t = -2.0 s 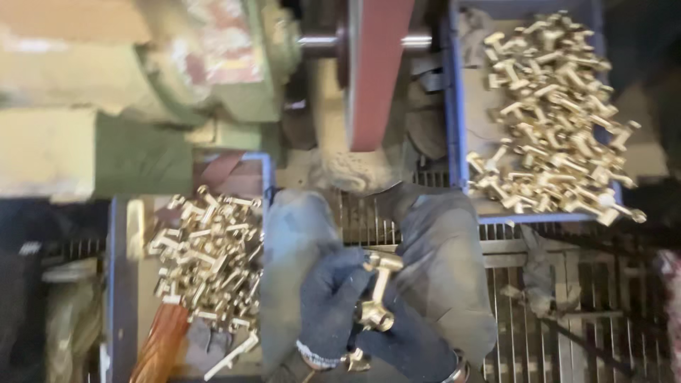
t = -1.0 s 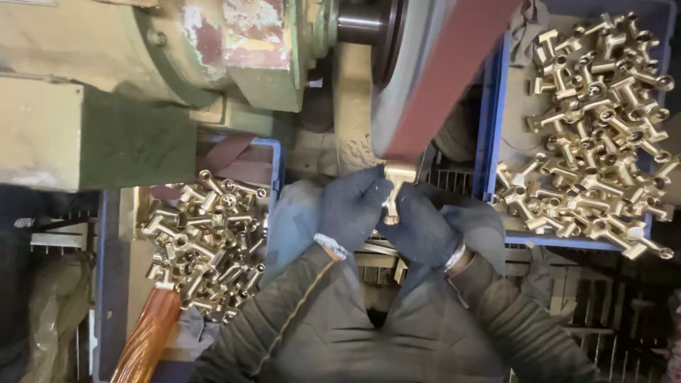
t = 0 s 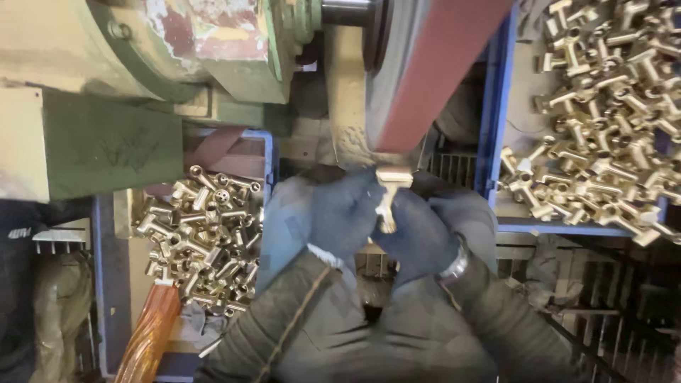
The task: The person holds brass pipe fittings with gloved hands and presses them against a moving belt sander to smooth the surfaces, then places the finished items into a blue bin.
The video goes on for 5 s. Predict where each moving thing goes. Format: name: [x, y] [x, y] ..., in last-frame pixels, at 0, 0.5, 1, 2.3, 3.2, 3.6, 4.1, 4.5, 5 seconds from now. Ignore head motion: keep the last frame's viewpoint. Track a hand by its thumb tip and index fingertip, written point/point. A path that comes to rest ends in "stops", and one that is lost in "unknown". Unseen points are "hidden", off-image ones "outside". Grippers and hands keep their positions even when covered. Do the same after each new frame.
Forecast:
brass pipe fitting with T-shaped ends: [387, 216] [379, 189] [391, 240] [398, 255] [387, 214] [378, 208] [379, 175] [402, 247] [419, 167]
left hand: [377, 195]/[383, 174] [369, 163]/[375, 168] [384, 215]/[390, 203] [385, 249]/[398, 229] [372, 174]/[381, 172] [369, 172]/[377, 171] [365, 156]/[375, 154] [393, 240]/[397, 219] [395, 164]/[399, 157]
right hand: [370, 229]/[364, 203] [364, 206]/[355, 184] [377, 238]/[372, 221] [389, 267]/[391, 227] [370, 229]/[372, 198] [359, 227]/[357, 186] [366, 195]/[359, 181] [387, 256]/[411, 213] [422, 168]/[418, 145]

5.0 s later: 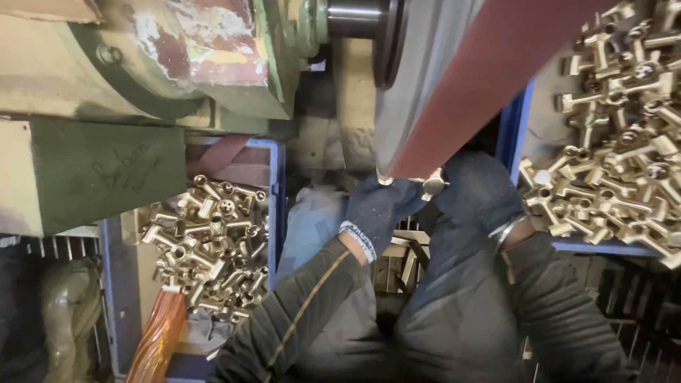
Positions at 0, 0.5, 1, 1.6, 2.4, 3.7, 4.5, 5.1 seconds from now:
brass pipe fitting with T-shaped ends: [431, 185] [462, 297] [392, 325] [394, 225] [391, 231] [431, 226] [402, 298] [389, 212]
left hand: [405, 182]/[409, 174] [381, 324]/[400, 295] [381, 317]/[400, 296] [389, 188]/[394, 190] [383, 199]/[387, 182] [404, 225]/[409, 210] [389, 313]/[379, 262] [379, 186]/[388, 190]
right hand: [434, 186]/[430, 161] [473, 274]/[499, 234] [372, 329]/[373, 302] [376, 239]/[371, 196] [365, 242]/[364, 210] [427, 241]/[435, 204] [410, 309]/[413, 267] [374, 231]/[368, 206]

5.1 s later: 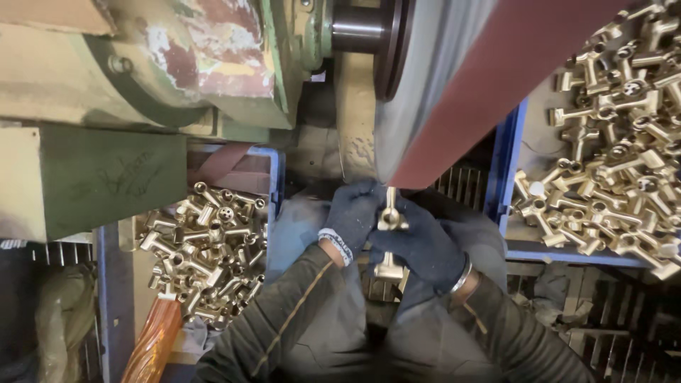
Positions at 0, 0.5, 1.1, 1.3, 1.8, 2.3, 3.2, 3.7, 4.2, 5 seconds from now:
brass pipe fitting with T-shaped ends: [390, 220] [395, 248] [387, 205] [387, 202] [413, 285] [430, 193] outside outside [158, 369] hidden
left hand: [380, 195]/[389, 199] [381, 213]/[389, 203] [374, 181]/[385, 186] [371, 185]/[383, 185] [400, 280]/[399, 258] [406, 189]/[410, 187] outside outside [202, 368]/[185, 354] outside
right hand: [376, 239]/[370, 215] [374, 265]/[378, 235] [374, 221]/[366, 209] [370, 218]/[365, 209] [404, 292]/[425, 258] [434, 197]/[437, 178] outside outside outside/[355, 373] outside

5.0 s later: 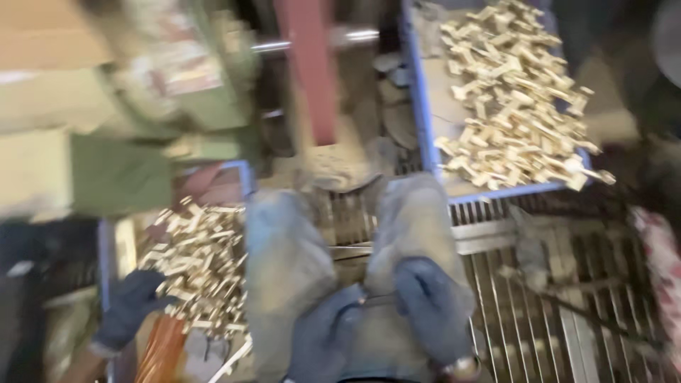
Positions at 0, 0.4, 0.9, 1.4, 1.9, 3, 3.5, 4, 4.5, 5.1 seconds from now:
brass pipe fitting with T-shaped ends: [458, 162] [459, 162] [481, 191] [361, 291] [353, 221] [350, 206] [343, 205] [345, 207] [375, 194] [376, 191]
left hand: [352, 311]/[360, 297] [332, 237]/[348, 229] [324, 234]/[347, 220] [325, 272]/[341, 258] [319, 185]/[325, 172] [318, 164]/[327, 158] [318, 163]/[324, 170] [317, 165]/[326, 160] [333, 184]/[338, 175] [329, 175]/[333, 169]
right hand: [404, 280]/[401, 280] [456, 166]/[474, 143] [470, 206]/[467, 207] [342, 307]/[340, 266] [328, 226]/[321, 207] [320, 196]/[316, 175] [314, 192]/[306, 171] [319, 204]/[317, 187] [350, 183]/[346, 153] [357, 195]/[344, 155]

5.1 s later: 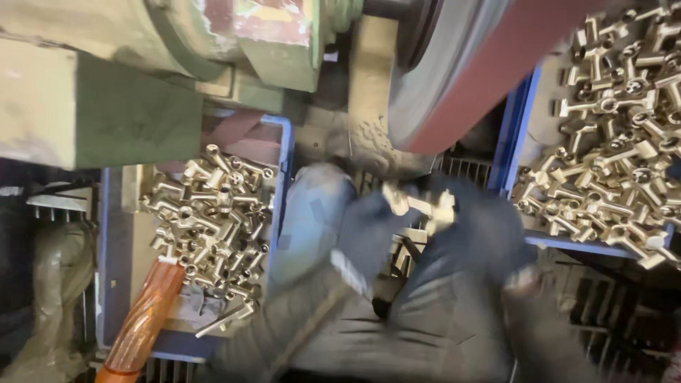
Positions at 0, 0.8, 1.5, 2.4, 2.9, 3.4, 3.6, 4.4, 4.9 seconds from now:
brass pipe fitting with T-shaped ends: [439, 212] [404, 174] [396, 207] [426, 257] [442, 168] [448, 281] [392, 321] [404, 184] [404, 211]
left hand: [415, 205]/[419, 195] [392, 161]/[399, 160] [391, 170]/[395, 168] [411, 248]/[414, 229] [417, 162]/[419, 149] [375, 294]/[388, 261] [375, 295]/[389, 276] [388, 166]/[397, 170] [395, 179]/[396, 163]
right hand: [433, 231]/[434, 177] [394, 194]/[386, 179] [378, 213]/[376, 177] [416, 260]/[430, 230] [441, 175]/[438, 145] [454, 279]/[437, 248] [379, 350]/[381, 301] [386, 211]/[386, 179] [381, 226]/[383, 195]

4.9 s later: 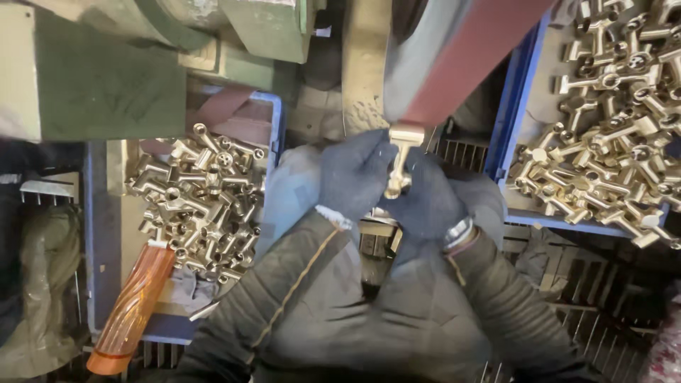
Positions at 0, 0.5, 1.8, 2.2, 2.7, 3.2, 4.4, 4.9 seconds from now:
brass pipe fitting with T-shaped ends: [398, 181] [391, 145] [438, 140] [421, 235] [396, 156] [399, 185] [437, 197] [435, 144]
left hand: [389, 146]/[390, 130] [374, 130]/[385, 127] [409, 131]/[414, 130] [409, 217]/[422, 194] [384, 134]/[391, 140] [391, 157]/[394, 144] [418, 191]/[420, 173] [411, 136]/[415, 134]
right hand: [374, 198]/[377, 165] [376, 156]/[369, 145] [436, 161]/[432, 123] [388, 240]/[390, 202] [380, 166]/[370, 153] [377, 198]/[377, 177] [425, 204]/[451, 164] [441, 150]/[434, 109]

